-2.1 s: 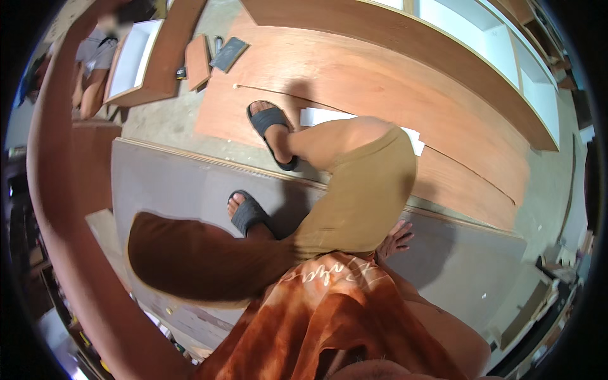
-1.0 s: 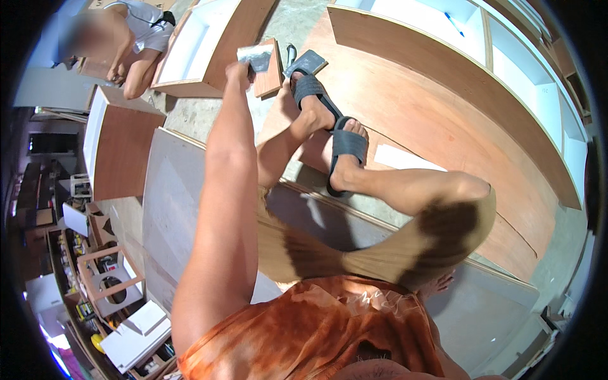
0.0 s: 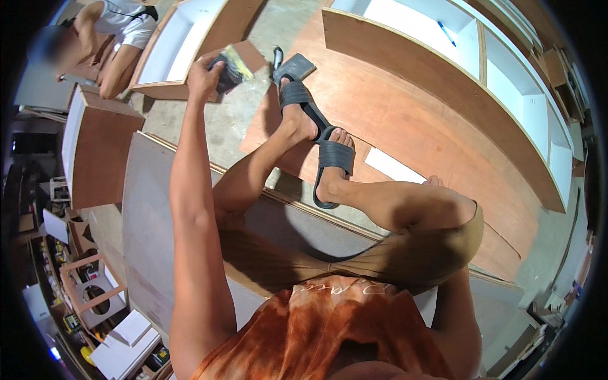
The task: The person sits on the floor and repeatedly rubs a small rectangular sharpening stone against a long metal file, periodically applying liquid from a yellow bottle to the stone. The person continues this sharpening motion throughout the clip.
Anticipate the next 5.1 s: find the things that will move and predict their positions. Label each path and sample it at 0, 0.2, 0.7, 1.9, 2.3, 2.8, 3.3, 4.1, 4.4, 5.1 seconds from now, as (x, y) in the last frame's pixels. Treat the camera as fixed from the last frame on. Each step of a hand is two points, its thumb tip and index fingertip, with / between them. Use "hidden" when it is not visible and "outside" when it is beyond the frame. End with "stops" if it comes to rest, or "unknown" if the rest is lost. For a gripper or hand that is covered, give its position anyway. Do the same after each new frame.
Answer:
glue-stained dark metal scraper: (231, 70) (272, 67) (363, 129) (302, 127) (309, 128) (295, 131) stops
small rectangular plywood piece: (247, 57) (298, 62) (392, 142) (293, 157) (305, 163) (319, 137) (346, 150) (378, 120) (373, 128) (373, 128)
bunch of white laminate strips: (399, 169) (396, 168) (384, 163) (383, 170) (406, 159) (358, 118) (376, 138) (459, 157) (456, 143) (457, 160)
left hand: (220, 64)/(216, 59) (268, 57)/(260, 49) (365, 115)/(367, 103) (296, 126)/(297, 122) (303, 128)/(294, 121) (285, 100)/(308, 98) (348, 133)/(352, 136) (337, 125)/(327, 122) (340, 123)/(326, 119) (327, 103)/(315, 100)
right hand: (367, 202)/(368, 178) (391, 205)/(395, 183) (398, 186)/(402, 166) (391, 175)/(395, 160) (396, 179)/(400, 166) (371, 134)/(372, 120) (383, 152)/(385, 133) (465, 169)/(472, 163) (460, 150)/(461, 144) (401, 136)/(404, 130)

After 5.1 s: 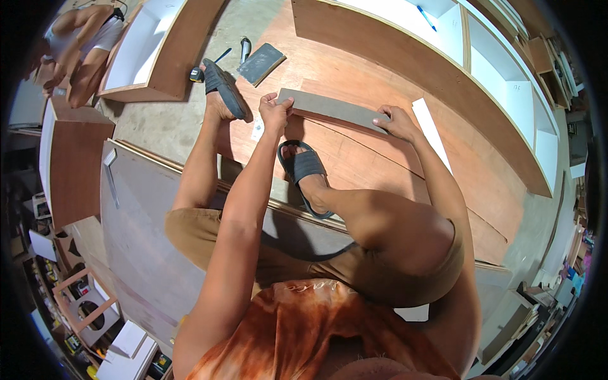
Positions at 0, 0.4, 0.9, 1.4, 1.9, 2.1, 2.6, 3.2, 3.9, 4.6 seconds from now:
gray-backed laminate strip: (334, 108) (340, 58) (354, 92) (328, 103) (336, 112) (339, 115) (352, 127) (359, 120) (355, 123) (355, 123)
left hand: (291, 97)/(278, 94) (302, 57)/(301, 54) outside (320, 96)/(323, 92) (286, 106)/(269, 106) (293, 105)/(279, 105) (306, 111)/(291, 109) (305, 98)/(295, 98) (137, 296)/(129, 300) (171, 318)/(169, 320)
right hand: (373, 124)/(375, 117) (374, 101)/(376, 99) (412, 95)/(421, 64) (398, 118)/(409, 107) (377, 132)/(394, 127) (380, 135)/(397, 131) (393, 149)/(400, 147) (418, 142)/(433, 147) (408, 124)/(417, 119) (411, 126)/(419, 121)

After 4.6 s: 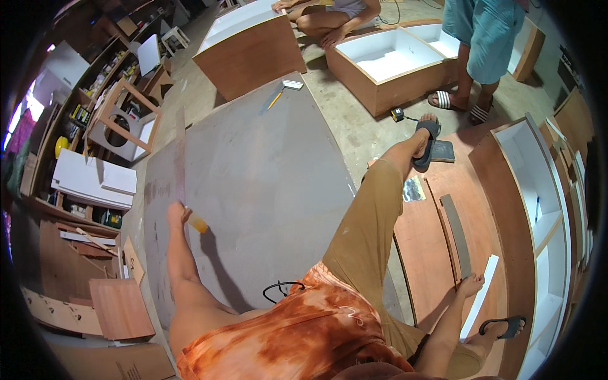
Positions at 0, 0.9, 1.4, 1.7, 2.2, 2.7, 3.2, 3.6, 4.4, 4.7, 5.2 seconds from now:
glue-stained dark metal scraper: (412, 189) (412, 189) (410, 194) (458, 191) (496, 237) (496, 238) (491, 219) (488, 228) (493, 216) (487, 209) (487, 185)
bottle of yellow liquid: (195, 220) (452, 232) (431, 248) stops
left hand: (188, 211)/(183, 208) (467, 203)/(454, 198) (404, 201)/(397, 185) (454, 191)/(452, 187) (482, 243)/(487, 233) (487, 247)/(490, 234) (485, 216)/(483, 214) (479, 236)/(476, 234) (487, 212)/(487, 210) (482, 206)/(481, 205) (480, 175)/(480, 174)
right hand: (476, 272)/(481, 273) (434, 235)/(446, 229) (411, 252)/(428, 245) (453, 254)/(463, 252) (497, 234)/(492, 226) (493, 238)/(490, 233) (494, 222)/(492, 221) (495, 226)/(481, 226) (509, 242)/(496, 218) (503, 225)/(490, 219) (471, 235)/(469, 233)

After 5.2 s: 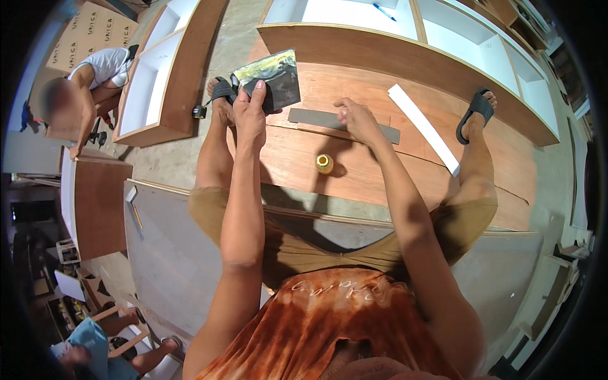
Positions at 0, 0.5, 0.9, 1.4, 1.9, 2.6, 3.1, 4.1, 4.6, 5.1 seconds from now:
glue-stained dark metal scraper: (270, 82) (229, 94) (219, 117) (280, 124) (287, 127) (285, 124) (282, 128) (256, 143) (226, 166) (261, 145)
bottle of yellow liquid: (325, 164) (325, 164) (319, 155) (299, 89) (317, 78) (304, 89) (297, 94) (303, 99) hidden hidden
left hand: (261, 81)/(264, 77) (226, 103)/(221, 98) (214, 120)/(212, 116) (256, 119)/(269, 104) (257, 123)/(282, 110) (266, 122)/(276, 105) (262, 125)/(276, 108) (245, 142)/(259, 129) (203, 170)/(212, 148) (229, 156)/(249, 126)
right hand: (340, 111)/(338, 111) (338, 175)/(335, 144) (312, 164)/(313, 143) (316, 100)/(310, 72) (333, 93)/(317, 73) (329, 90)/(311, 70) (319, 101)/(311, 76) (295, 92)/(298, 86) (299, 139)/(303, 128) (295, 149)/(301, 141)

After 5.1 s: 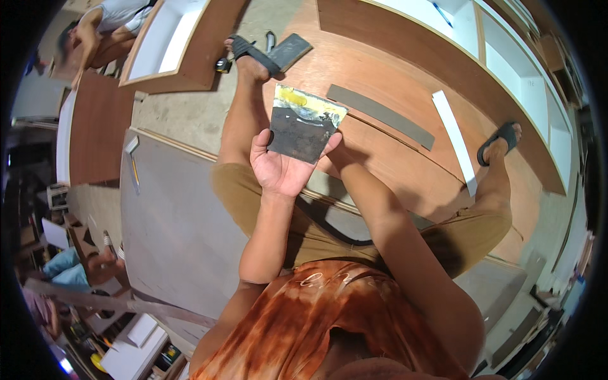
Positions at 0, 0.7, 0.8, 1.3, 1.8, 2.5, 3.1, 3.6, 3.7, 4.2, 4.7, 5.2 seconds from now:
glue-stained dark metal scraper: (304, 124) (351, 108) (350, 109) (349, 106) (339, 103) (350, 105) (354, 97) (342, 111) (341, 111) (332, 111) stops
gray-backed laminate strip: (383, 114) (383, 114) (383, 114) (383, 114) (383, 114) (383, 114) (396, 126) (397, 126) (399, 127) (388, 123) stops
left hand: (264, 129)/(294, 98) (361, 127)/(361, 109) (357, 130)/(360, 113) (356, 125)/(358, 113) (344, 123)/(349, 110) (356, 120)/(360, 112) (346, 96)/(350, 88) (347, 129)/(351, 114) (348, 129)/(352, 114) (344, 127)/(344, 111) (343, 135)/(347, 121) (343, 130)/(348, 118)
right hand: (324, 128)/(332, 121) (382, 126)/(381, 116) (383, 125)/(381, 117) (382, 123)/(381, 116) (378, 124)/(380, 116) (380, 123)/(387, 110) (390, 133)/(396, 120) (390, 136)/(390, 113) (393, 138)/(392, 115) (379, 133)/(379, 111) stops

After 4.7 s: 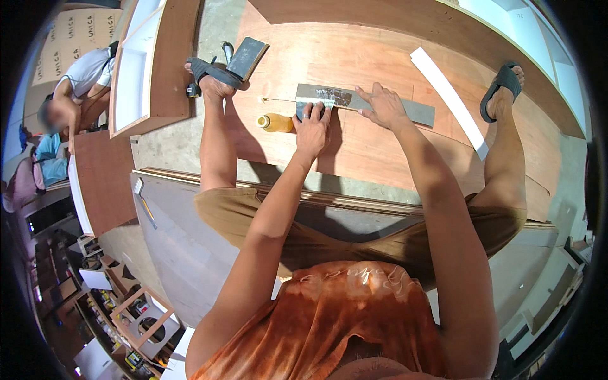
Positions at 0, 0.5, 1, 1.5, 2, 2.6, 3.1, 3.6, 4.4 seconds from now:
glue-stained dark metal scraper: (313, 107) (311, 108) (318, 112) (319, 109) (318, 108) (312, 111) (313, 114) (322, 117) (338, 108)
left hand: (326, 125)/(327, 109) (324, 120)/(327, 106) (329, 129)/(333, 114) (332, 126)/(335, 111) (329, 123)/(332, 109) (323, 127)/(325, 112) (325, 127)/(328, 114) (333, 136)/(336, 118) (351, 123)/(353, 113)

